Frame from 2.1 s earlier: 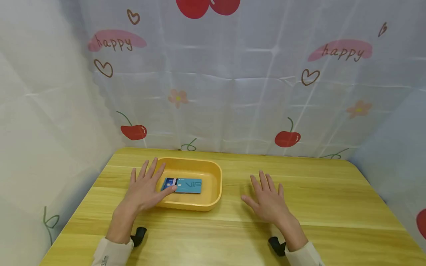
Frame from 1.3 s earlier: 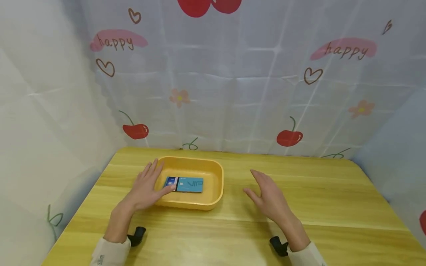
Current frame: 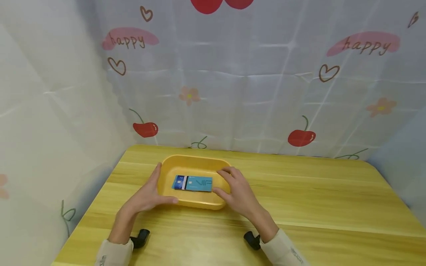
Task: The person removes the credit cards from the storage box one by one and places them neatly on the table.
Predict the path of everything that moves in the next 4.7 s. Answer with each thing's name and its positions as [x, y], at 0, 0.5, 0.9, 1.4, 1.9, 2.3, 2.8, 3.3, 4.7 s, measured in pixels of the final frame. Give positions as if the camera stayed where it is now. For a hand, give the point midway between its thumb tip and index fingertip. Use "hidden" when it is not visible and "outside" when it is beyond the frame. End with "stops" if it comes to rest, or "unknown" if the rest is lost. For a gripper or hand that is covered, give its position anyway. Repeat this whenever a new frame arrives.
right hand: [216, 181] [206, 179] [200, 177] [199, 179] [198, 181] [200, 186] [200, 186] [199, 185] [201, 178]

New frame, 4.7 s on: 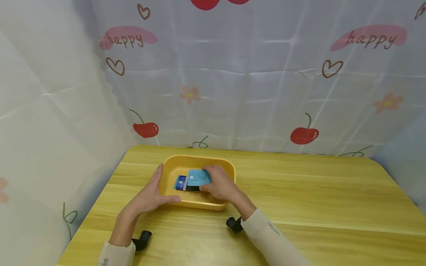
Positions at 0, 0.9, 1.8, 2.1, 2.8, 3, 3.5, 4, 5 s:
light blue VIP card: [199, 177] [218, 186] [256, 181] [257, 183] [254, 188] stops
right hand: [202, 178] [219, 187] [256, 182] [257, 184] [255, 189] [255, 190] [254, 190] [254, 190] [251, 186]

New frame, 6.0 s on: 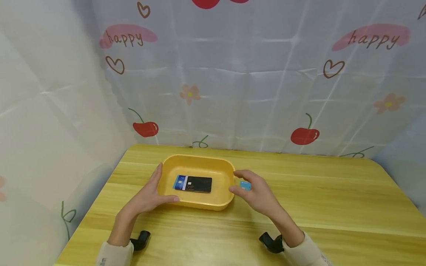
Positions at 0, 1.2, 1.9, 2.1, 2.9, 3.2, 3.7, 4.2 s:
right hand: [233, 180] [207, 183] [197, 179] [196, 179] [196, 183] stops

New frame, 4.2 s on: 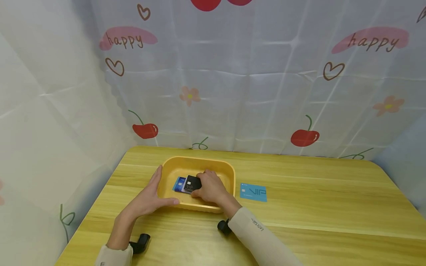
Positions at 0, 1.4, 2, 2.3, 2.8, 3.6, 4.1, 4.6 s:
black VIP card: [193, 184] [200, 180] [211, 186] [220, 184] [233, 186] [257, 188] [271, 192] [277, 194]
right hand: [195, 186] [200, 181] [211, 186] [220, 185] [232, 185] [255, 188] [269, 192] [275, 194]

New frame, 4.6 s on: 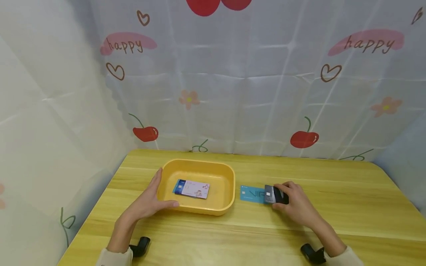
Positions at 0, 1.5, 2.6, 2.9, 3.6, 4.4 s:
right hand: [275, 196] [276, 196] [276, 198] [275, 197] [275, 187] [262, 182]

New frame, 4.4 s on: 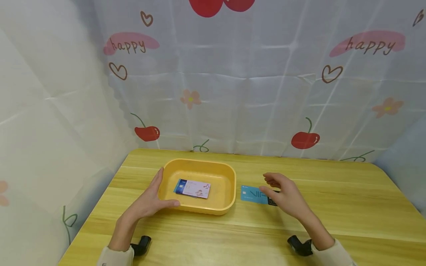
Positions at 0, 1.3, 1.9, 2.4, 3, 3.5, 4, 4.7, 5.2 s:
right hand: [263, 182] [235, 187] [221, 188] [212, 186] [197, 181] [194, 182] [195, 188] stops

